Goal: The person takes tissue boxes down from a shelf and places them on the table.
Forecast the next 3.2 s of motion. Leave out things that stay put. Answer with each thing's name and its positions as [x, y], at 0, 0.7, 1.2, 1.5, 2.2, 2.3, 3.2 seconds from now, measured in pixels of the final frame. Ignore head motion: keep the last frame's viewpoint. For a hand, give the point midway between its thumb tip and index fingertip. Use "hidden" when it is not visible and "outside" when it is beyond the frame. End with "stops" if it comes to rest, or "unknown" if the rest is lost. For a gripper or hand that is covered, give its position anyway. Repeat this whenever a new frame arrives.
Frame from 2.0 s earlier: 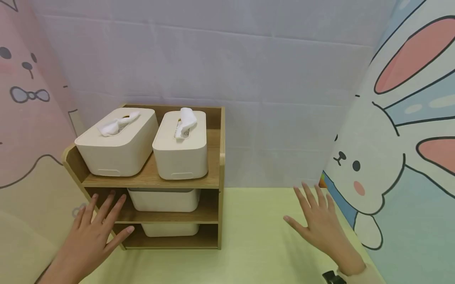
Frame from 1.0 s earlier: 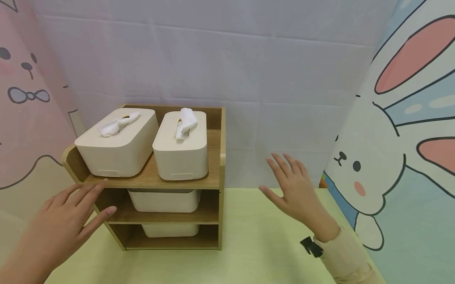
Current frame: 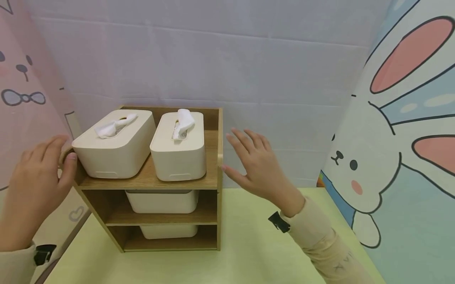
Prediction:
left hand: [68, 145] [72, 143] [79, 141] stops
right hand: [223, 151] [184, 138] [164, 146] [161, 147] [161, 152] stops

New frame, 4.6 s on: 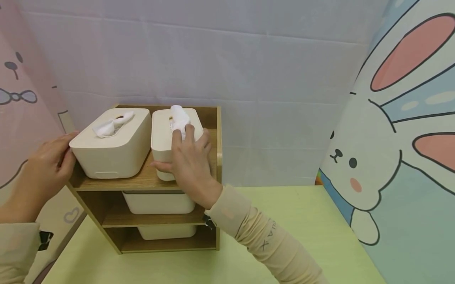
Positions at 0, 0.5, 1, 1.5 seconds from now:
cream tissue box: [178, 143] [182, 131] [187, 112] [212, 102]
right hand: [164, 155] [168, 142] [172, 123] [198, 109]

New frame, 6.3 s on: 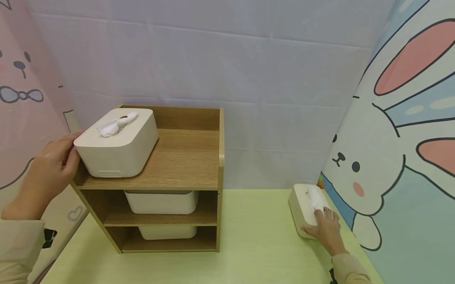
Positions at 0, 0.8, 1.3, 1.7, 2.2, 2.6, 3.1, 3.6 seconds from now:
right hand: [308, 221] [310, 214] [307, 201] [300, 184] [286, 166] [266, 152] [239, 140] [202, 138]

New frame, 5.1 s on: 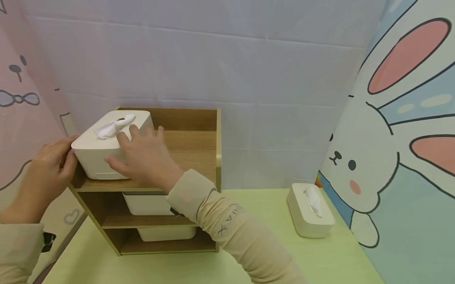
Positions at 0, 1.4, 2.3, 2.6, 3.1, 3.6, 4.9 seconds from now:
cream tissue box: [114, 144] [117, 144] [120, 143] [120, 143] [123, 142] [128, 143] [133, 143]
right hand: [112, 148] [108, 149] [107, 147] [102, 145] [107, 145] [113, 147] [122, 150]

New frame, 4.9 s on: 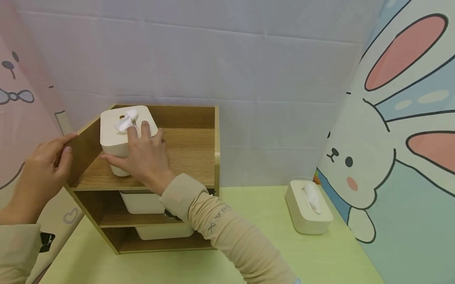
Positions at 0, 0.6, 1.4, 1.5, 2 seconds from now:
cream tissue box: [129, 140] [134, 140] [144, 124] [148, 121] [176, 105]
right hand: [118, 148] [122, 148] [133, 128] [136, 124] [163, 104]

